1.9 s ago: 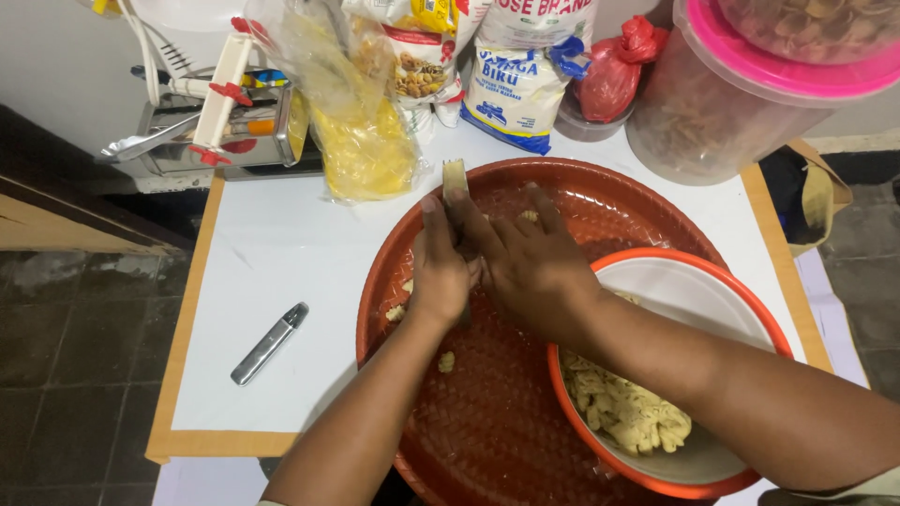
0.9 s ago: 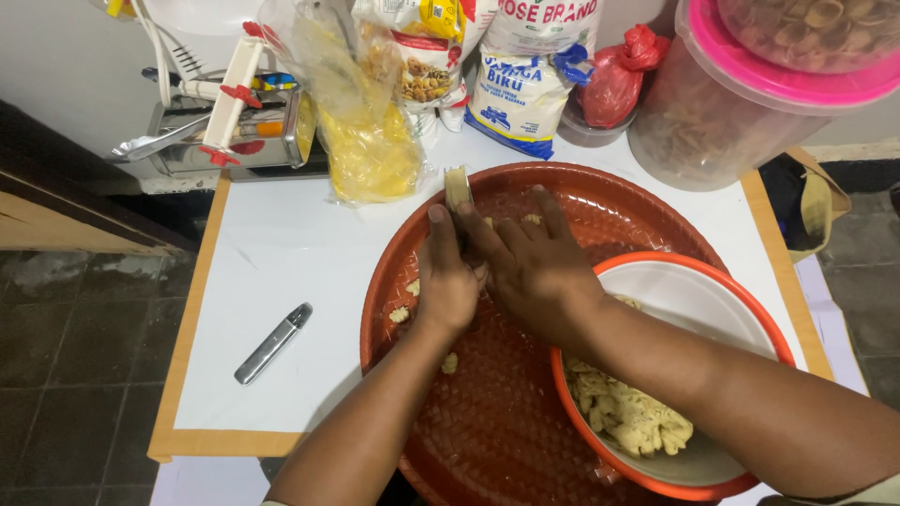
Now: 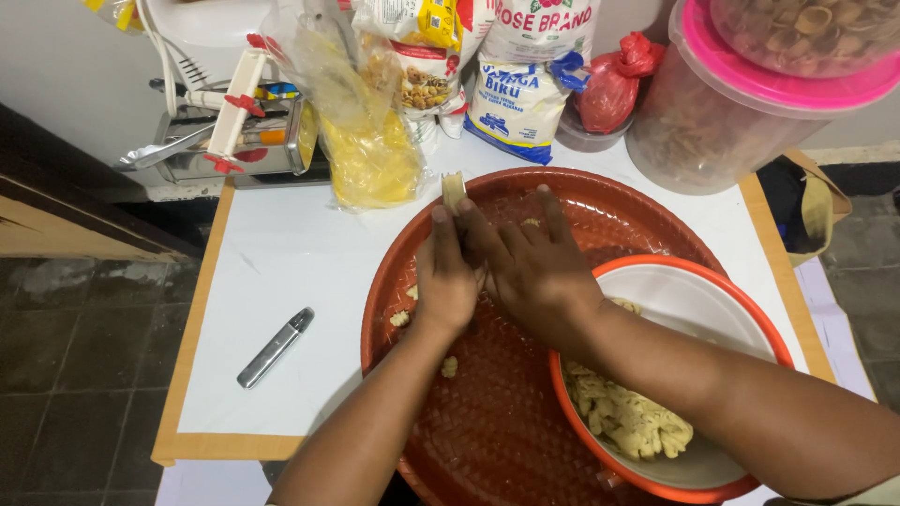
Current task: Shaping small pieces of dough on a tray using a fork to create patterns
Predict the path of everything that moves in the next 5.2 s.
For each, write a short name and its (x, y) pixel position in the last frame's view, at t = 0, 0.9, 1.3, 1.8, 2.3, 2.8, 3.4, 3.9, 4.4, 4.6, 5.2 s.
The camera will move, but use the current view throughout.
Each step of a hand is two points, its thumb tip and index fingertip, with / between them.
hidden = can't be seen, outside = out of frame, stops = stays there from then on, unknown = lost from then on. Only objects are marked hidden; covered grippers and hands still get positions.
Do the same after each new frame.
metal fork: (461, 233) (457, 240) (466, 241) (474, 246) (477, 247) (476, 247) (478, 249) (476, 247) (478, 247) (480, 244) (487, 244)
small dough piece: (453, 191) (455, 188) (472, 194) (482, 198) (486, 199) (485, 200) (489, 194) (486, 195) (488, 192) (491, 193) (501, 196)
left hand: (439, 213)/(488, 231) (416, 195)/(468, 232) (435, 203)/(479, 232) (445, 201)/(496, 243) (446, 200)/(499, 250) (448, 201)/(498, 250) (449, 202)/(498, 254) (445, 201)/(495, 251) (449, 202)/(496, 255) (452, 202)/(497, 254) (460, 206)/(502, 261)
right hand: (494, 255)/(464, 203) (504, 262)/(450, 220) (518, 254)/(472, 230) (534, 251)/(482, 222) (536, 240)/(480, 210) (533, 243)/(474, 222) (538, 226)/(483, 201) (529, 231)/(481, 221) (536, 221)/(482, 198) (534, 222)/(488, 193) (524, 205)/(505, 180)

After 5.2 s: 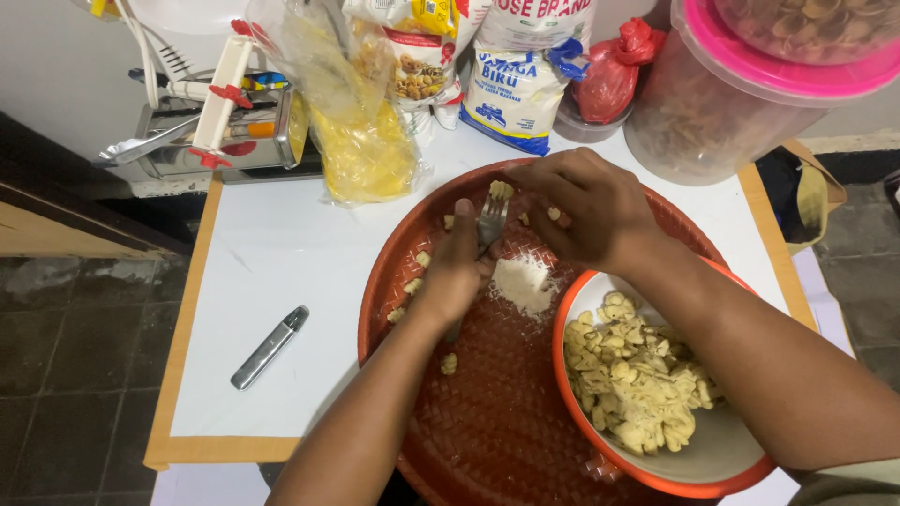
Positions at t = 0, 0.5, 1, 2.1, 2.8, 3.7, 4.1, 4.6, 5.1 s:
metal fork: (487, 239) (495, 236) (498, 235) (504, 231) (505, 227) (508, 231) (508, 232) (491, 225) (477, 221)
small dough piece: (501, 190) (505, 193) (511, 193) (517, 191) (517, 186) (522, 190) (526, 191) (533, 189) (524, 189)
left hand: (459, 200)/(502, 256) (474, 207)/(506, 267) (479, 209)/(504, 266) (492, 213)/(512, 272) (488, 214)/(505, 269) (494, 214)/(507, 268) (499, 219)/(507, 276) (473, 208)/(500, 259) (455, 204)/(497, 254)
right hand: (525, 199)/(505, 173) (508, 200)/(507, 190) (513, 200)/(509, 177) (514, 195)/(517, 183) (518, 190)/(517, 179) (522, 197)/(515, 192) (524, 208)/(517, 193) (528, 207)/(528, 182) (517, 203)/(517, 190)

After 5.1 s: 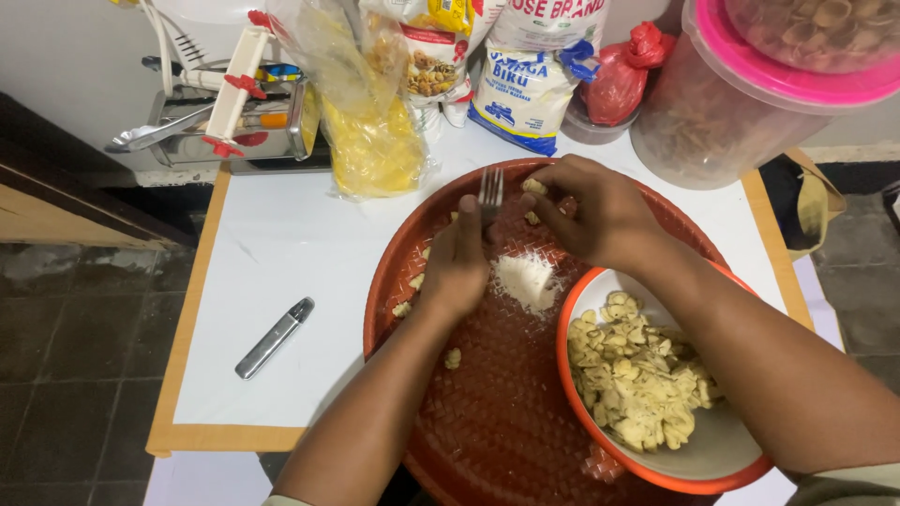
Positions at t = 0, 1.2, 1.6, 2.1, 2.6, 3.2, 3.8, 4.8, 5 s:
metal fork: (488, 216) (463, 210) (465, 210) (467, 208) (471, 210) (481, 218) stops
small dough piece: (534, 187) (507, 205) (508, 197) stops
left hand: (468, 199)/(506, 250) (429, 189)/(483, 236) (433, 188)/(488, 236) (439, 191)/(480, 232) (445, 192)/(483, 235) (457, 198)/(494, 243) (452, 194)/(492, 244) (457, 194)/(494, 247) (459, 198)/(494, 252)
right hand: (527, 200)/(527, 187) (513, 214)/(505, 199) (524, 183)/(517, 167) (609, 265)/(611, 261) (627, 301)/(644, 311) (619, 317)/(643, 312) (615, 332)/(617, 298) (646, 315)/(642, 305) (645, 321)/(648, 308)

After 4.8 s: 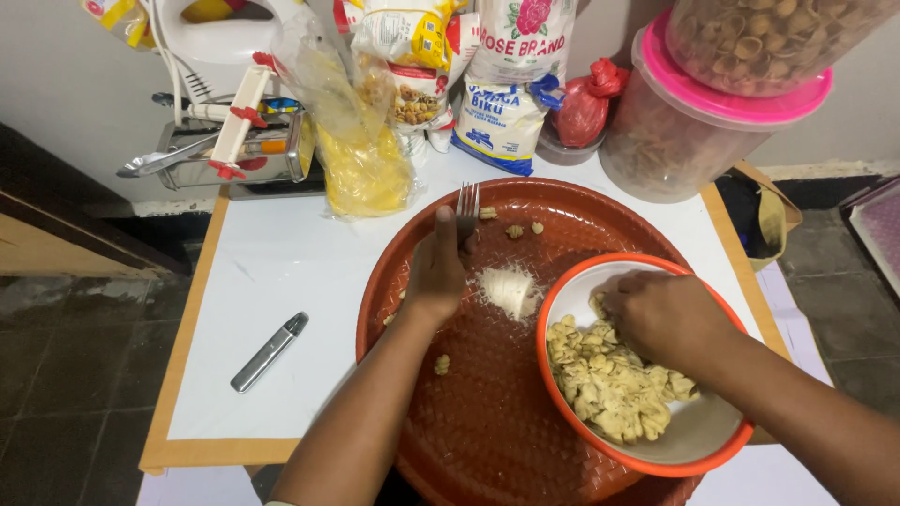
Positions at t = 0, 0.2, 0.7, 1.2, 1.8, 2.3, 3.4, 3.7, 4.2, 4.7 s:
metal fork: (465, 229) (467, 229) (471, 229) (473, 230) (463, 223) (472, 226) (526, 289) (550, 310) (451, 221) (436, 208)
small dough piece: (602, 306) (602, 304) (623, 313) (615, 234) (512, 221) (509, 229) (559, 199) (550, 223) (506, 236) (494, 258)
left hand: (438, 206)/(474, 255) (440, 209)/(475, 259) (449, 212)/(474, 263) (453, 209)/(478, 260) (491, 233)/(485, 229) (511, 240)/(500, 222) (544, 293)/(540, 286) (574, 346)/(569, 317) (486, 217)/(463, 224) (436, 217)/(447, 226)
right hand: (621, 318)/(617, 309) (620, 323)/(622, 311) (629, 321)/(620, 307) (609, 241)/(612, 248) (520, 233)/(507, 209) (510, 231)/(508, 234) (551, 204)/(543, 195) (539, 232)/(532, 227) (504, 246)/(491, 238) (498, 262)/(496, 249)

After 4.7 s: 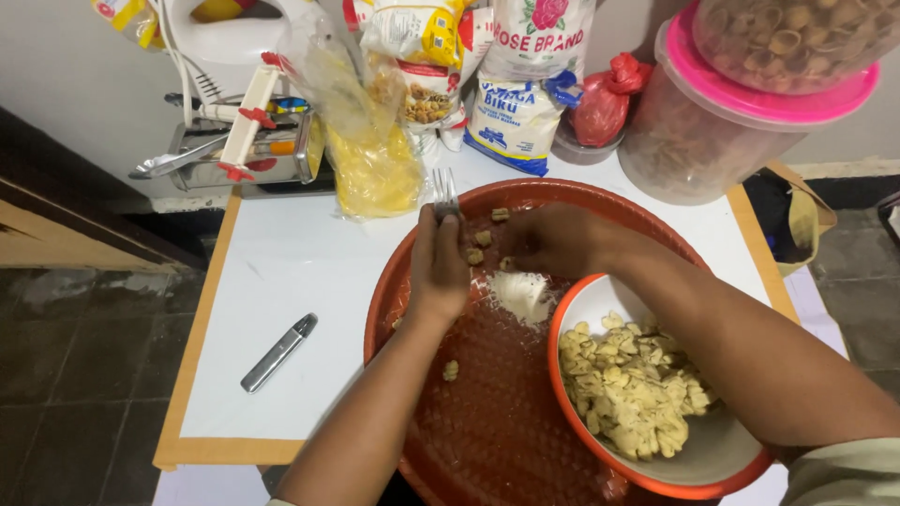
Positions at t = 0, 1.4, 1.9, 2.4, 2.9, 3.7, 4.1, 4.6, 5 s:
metal fork: (447, 212) (493, 231) (513, 238) (521, 253) (520, 251) (505, 256) (498, 250) (518, 256) (533, 259)
small dough piece: (506, 263) (500, 221) (513, 229) (526, 236) (540, 244) (520, 241) (504, 223) (527, 237) (547, 247)
left hand: (446, 221)/(458, 230) (498, 232)/(504, 242) (523, 237)/(521, 268) (535, 246)/(527, 288) (534, 241)/(522, 290) (527, 244)/(506, 285) (488, 236)/(498, 266) (515, 245)/(520, 277) (527, 255)/(531, 290)
right hand: (511, 267)/(508, 254) (511, 223)/(499, 209) (529, 246)/(521, 231) (536, 265)/(528, 248) (537, 267)/(524, 245) (562, 218)/(557, 208) (606, 256)/(622, 267) (555, 257)/(519, 216) (543, 263)/(529, 243)

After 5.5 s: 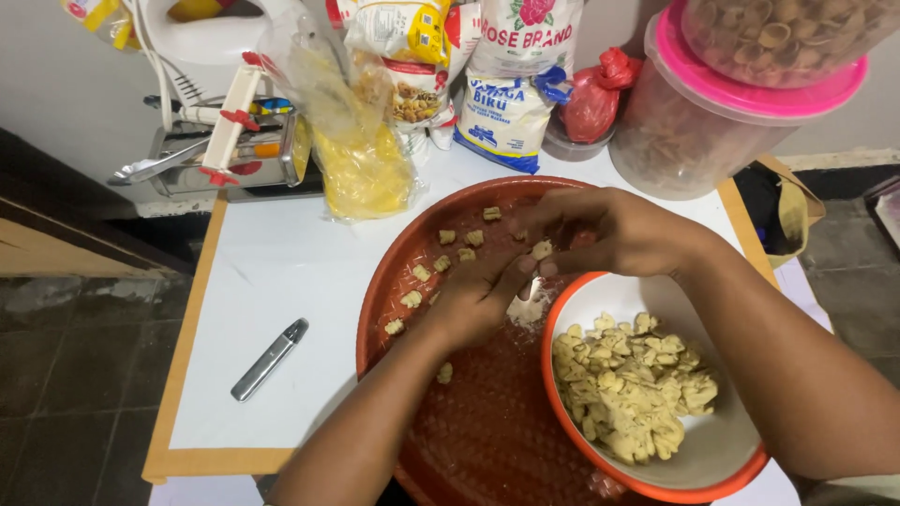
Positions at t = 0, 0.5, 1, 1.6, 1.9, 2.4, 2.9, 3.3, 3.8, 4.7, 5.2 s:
metal fork: (526, 261) (518, 259) (506, 252) (509, 257) (515, 261) (517, 268) (507, 255) (511, 261) (500, 255) (514, 266) (487, 239)
small dough piece: (541, 250) (533, 252) (518, 243) (519, 242) (528, 247) (523, 248) (513, 232) (520, 236) (503, 226) (532, 244) (483, 206)
left hand: (526, 253)/(526, 292) (529, 252)/(513, 297) (507, 239)/(502, 285) (509, 249)/(510, 288) (523, 247)/(519, 282) (509, 248)/(516, 287) (491, 239)/(509, 282) (501, 242)/(509, 285) (485, 229)/(503, 276) (500, 249)/(513, 282) (481, 226)/(501, 251)
right hand: (540, 275)/(517, 246) (531, 254)/(519, 250) (529, 246)/(526, 229) (542, 240)/(529, 230) (524, 239)/(509, 241) (524, 227)/(522, 253) (530, 220)/(523, 241) (534, 216)/(529, 231) (531, 214)/(529, 227) (519, 264)/(502, 247) (514, 242)/(490, 223)

